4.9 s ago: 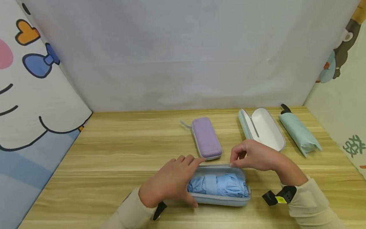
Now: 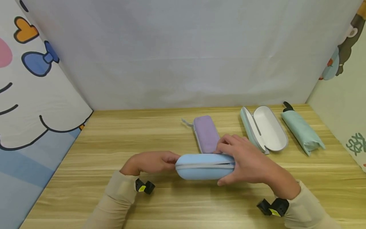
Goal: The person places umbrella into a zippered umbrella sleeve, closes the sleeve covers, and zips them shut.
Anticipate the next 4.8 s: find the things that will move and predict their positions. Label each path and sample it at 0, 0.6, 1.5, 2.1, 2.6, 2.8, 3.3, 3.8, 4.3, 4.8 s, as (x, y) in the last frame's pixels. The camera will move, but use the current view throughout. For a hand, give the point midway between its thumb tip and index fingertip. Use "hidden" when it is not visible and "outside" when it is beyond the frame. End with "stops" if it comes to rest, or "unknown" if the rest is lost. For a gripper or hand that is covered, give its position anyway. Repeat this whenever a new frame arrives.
light blue zippered case: (210, 167) (213, 165) (219, 165) (222, 164) (219, 168) (216, 169) (211, 169) (210, 168) (203, 172) (200, 164)
left hand: (185, 163) (178, 162) (179, 160) (181, 159) (188, 162) (191, 164) (200, 165) (201, 161) (195, 154) (197, 156)
right hand: (212, 168) (214, 167) (219, 166) (220, 164) (218, 167) (216, 168) (212, 170) (212, 166) (205, 163) (209, 150)

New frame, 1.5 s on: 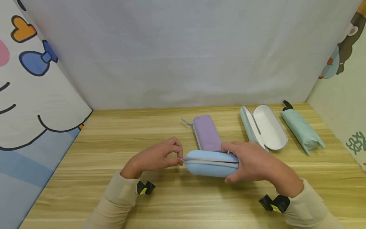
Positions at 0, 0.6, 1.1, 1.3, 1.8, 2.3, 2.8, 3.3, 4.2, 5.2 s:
light blue zippered case: (218, 164) (221, 163) (219, 167) (216, 169) (211, 169) (209, 167) (203, 171) (200, 164) stops
left hand: (179, 160) (181, 158) (188, 161) (191, 163) (199, 165) (200, 160) (195, 154) stops
right hand: (219, 165) (220, 163) (218, 166) (216, 168) (212, 169) (212, 165) (205, 162) (209, 149) (211, 164) (216, 156)

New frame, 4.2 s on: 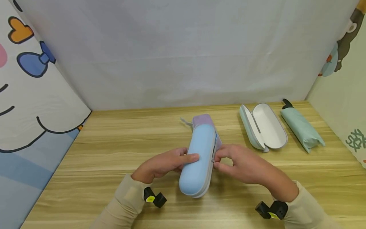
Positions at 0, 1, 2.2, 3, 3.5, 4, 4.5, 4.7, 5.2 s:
light blue zippered case: (199, 160) (198, 162) (201, 172) (211, 196) (205, 180) (171, 145) (144, 138) (137, 138) (131, 141)
left hand: (195, 152) (195, 155) (196, 166) (204, 189) (198, 175) (170, 140) (145, 135) (138, 135) (131, 138)
right hand: (211, 164) (216, 156) (227, 143) (227, 168) (227, 153) (233, 147) (240, 141) (249, 133) (272, 123)

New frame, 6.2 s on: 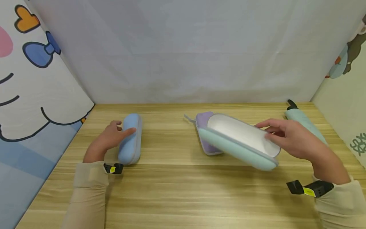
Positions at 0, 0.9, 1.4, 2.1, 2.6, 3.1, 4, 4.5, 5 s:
mint green zippered case: (240, 142) (212, 185) (212, 186) (211, 189) (209, 191) (207, 186) stops
mint green folded umbrella: (305, 127) (305, 127) (305, 127) (305, 128) (303, 131) (280, 135) (232, 191) (218, 194) (211, 199)
left hand: (129, 124) (196, 164) (193, 158) (193, 159) (194, 164) (194, 159) stops
right hand: (253, 131) (219, 156) (240, 133) (302, 131) (299, 133) (278, 132) (235, 183) (219, 188) (215, 195)

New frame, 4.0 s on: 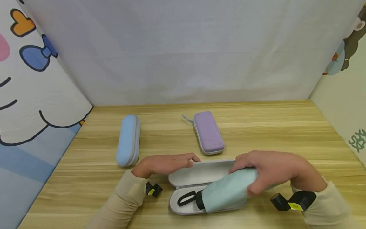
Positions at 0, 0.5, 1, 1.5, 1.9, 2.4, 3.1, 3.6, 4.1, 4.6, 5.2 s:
mint green zippered case: (208, 186) (208, 185) (208, 186) (208, 190) (209, 193) (210, 199) (211, 202) (214, 202) (212, 198) (213, 195) (217, 178)
mint green folded umbrella: (231, 191) (218, 194) (211, 198) (211, 201) (212, 203) hidden hidden hidden hidden hidden hidden
left hand: (195, 159) (195, 159) (195, 159) (195, 162) (195, 171) (195, 183) (192, 196) (193, 189) (186, 162) (178, 159) (173, 146)
right hand: (233, 182) (218, 187) (214, 194) (216, 193) (223, 162) (220, 182) (219, 194) (207, 194) (207, 189) (205, 184) (206, 164)

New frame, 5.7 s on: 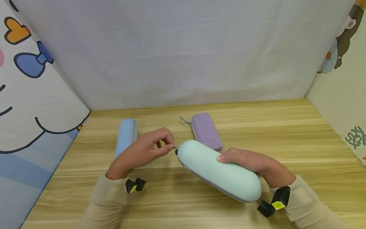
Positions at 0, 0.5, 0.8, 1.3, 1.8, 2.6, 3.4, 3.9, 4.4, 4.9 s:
mint green zippered case: (219, 171) (220, 171) (220, 171) (221, 174) (219, 179) (219, 173) (218, 160) (217, 153) stops
left hand: (171, 146) (174, 152) (176, 150) (185, 143) (182, 154) (175, 147) (179, 145) (194, 157) (211, 179) (201, 162)
right hand: (213, 162) (215, 163) (214, 163) (211, 166) (209, 170) (212, 164) (212, 149) (211, 142) (213, 137) (212, 140)

